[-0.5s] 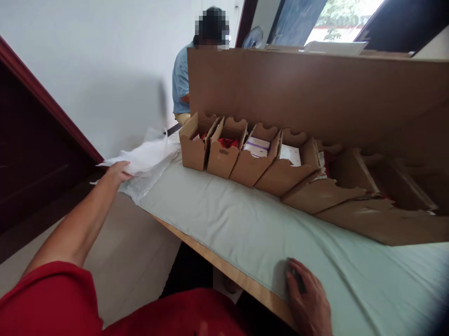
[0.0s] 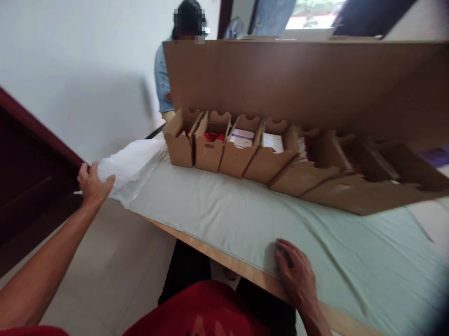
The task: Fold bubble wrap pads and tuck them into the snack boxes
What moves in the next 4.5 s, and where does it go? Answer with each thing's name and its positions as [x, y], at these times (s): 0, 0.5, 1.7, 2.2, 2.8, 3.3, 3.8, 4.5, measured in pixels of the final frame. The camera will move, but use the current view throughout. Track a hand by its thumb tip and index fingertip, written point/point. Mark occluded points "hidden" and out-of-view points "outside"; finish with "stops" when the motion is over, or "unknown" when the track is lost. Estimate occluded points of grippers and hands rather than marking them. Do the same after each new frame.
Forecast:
stack of bubble wrap and white foam sheets: [128, 164] [142, 157] stops
right hand: [275, 250]/[271, 244] [278, 256]/[271, 248] [265, 263]/[262, 252] [264, 262]/[260, 250] [301, 208]/[297, 198] [306, 205]/[302, 196] [328, 204]/[326, 198] [408, 199]/[400, 196]

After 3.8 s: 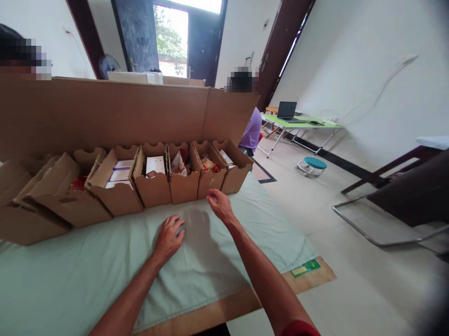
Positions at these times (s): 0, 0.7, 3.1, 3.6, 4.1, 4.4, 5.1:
clear bubble wrap sheet: hidden hidden outside outside [107, 320] [169, 266] [176, 264]
right hand: [209, 196]/[207, 192] [240, 172]/[237, 172] outside/[17, 302] outside [193, 264]/[195, 261] [206, 227]/[210, 229] [220, 256]/[216, 260]

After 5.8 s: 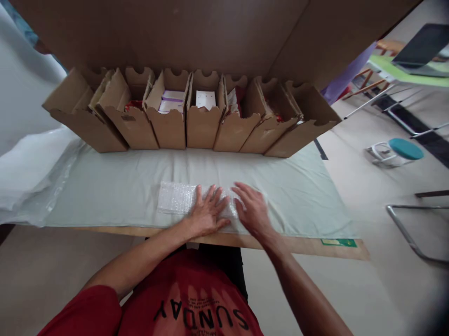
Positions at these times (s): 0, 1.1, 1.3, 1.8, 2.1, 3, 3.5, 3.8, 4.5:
clear bubble wrap sheet: [209, 203] [193, 212] [196, 215] [196, 212] [199, 210] [205, 192] stops
left hand: [229, 221]/[228, 199] [182, 222]/[173, 223] [182, 234]/[181, 230] [180, 241]/[182, 235] [169, 235]/[176, 233] [194, 212]/[190, 218] [192, 204]/[190, 197] [193, 221]/[203, 213] [191, 217]/[201, 215]
right hand: [235, 200]/[227, 192] [237, 160]/[232, 161] [210, 164]/[203, 152] [213, 230]/[202, 210] [201, 234]/[194, 227] [212, 212]/[214, 224] [210, 204]/[210, 198] [210, 204]/[214, 192] [210, 220]/[216, 200]

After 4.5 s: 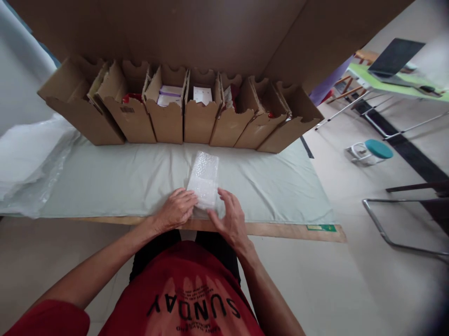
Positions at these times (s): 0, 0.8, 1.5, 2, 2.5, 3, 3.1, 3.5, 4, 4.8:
clear bubble wrap sheet: [203, 182] [203, 183] [201, 188] [201, 183] [199, 206] [217, 205] [218, 205] [218, 206] [196, 204] [194, 201]
cardboard bin with Super Meal snack box: [293, 119] [293, 119] [293, 119] [293, 119] [293, 119] [293, 119] [293, 119] [293, 119] [293, 139] [240, 130]
left hand: [189, 206]/[199, 204] [190, 192]/[194, 182] [191, 190]/[191, 184] [187, 187]/[184, 182] [202, 200]/[200, 193] [218, 203]/[215, 200] [218, 203]/[216, 200] [219, 203]/[217, 200] [197, 200]/[195, 197] [189, 197]/[191, 193]
right hand: [208, 207]/[213, 189] [210, 198]/[209, 187] [210, 189]/[208, 186] [205, 192]/[199, 184] [205, 203]/[205, 193] [227, 194]/[225, 197] [228, 195]/[226, 195] [282, 145]/[280, 139] [299, 140]/[298, 141] [224, 154]/[226, 161]

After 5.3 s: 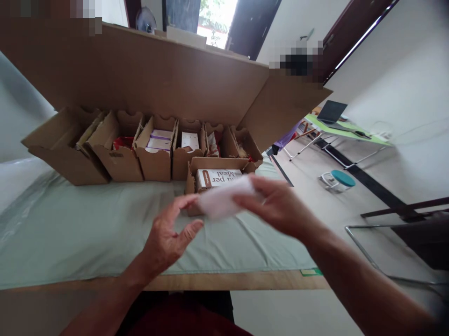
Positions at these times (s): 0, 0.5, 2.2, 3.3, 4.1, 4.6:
clear bubble wrap sheet: [224, 200] [202, 172] hidden [179, 210] [155, 225] [154, 221]
cardboard bin with Super Meal snack box: [221, 183] [217, 187] [222, 189] [214, 215] [198, 219] [197, 217]
left hand: [198, 218]/[198, 200] [190, 179]/[186, 167] [194, 180]/[195, 175] [190, 234]/[178, 202] [173, 248]/[153, 212] [171, 240]/[156, 210]
right hand: [235, 193]/[245, 200] [209, 173]/[213, 172] unknown

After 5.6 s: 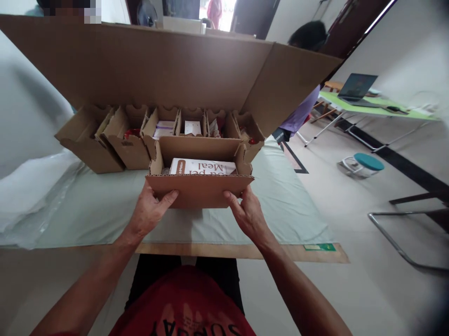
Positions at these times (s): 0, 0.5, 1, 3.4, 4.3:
clear bubble wrap sheet: [166, 172] [173, 184] [180, 195] hidden hidden
cardboard bin with Super Meal snack box: [201, 175] [199, 168] [206, 180] [279, 145] [282, 141]
left hand: [177, 188]/[168, 174] [174, 181]/[165, 167] [198, 217]/[177, 188] [259, 181]/[255, 165] [231, 217]/[236, 208]
right hand: [225, 189]/[226, 181] [225, 180]/[227, 163] [233, 181]/[230, 167] [290, 157]/[279, 153] [251, 151]/[248, 143]

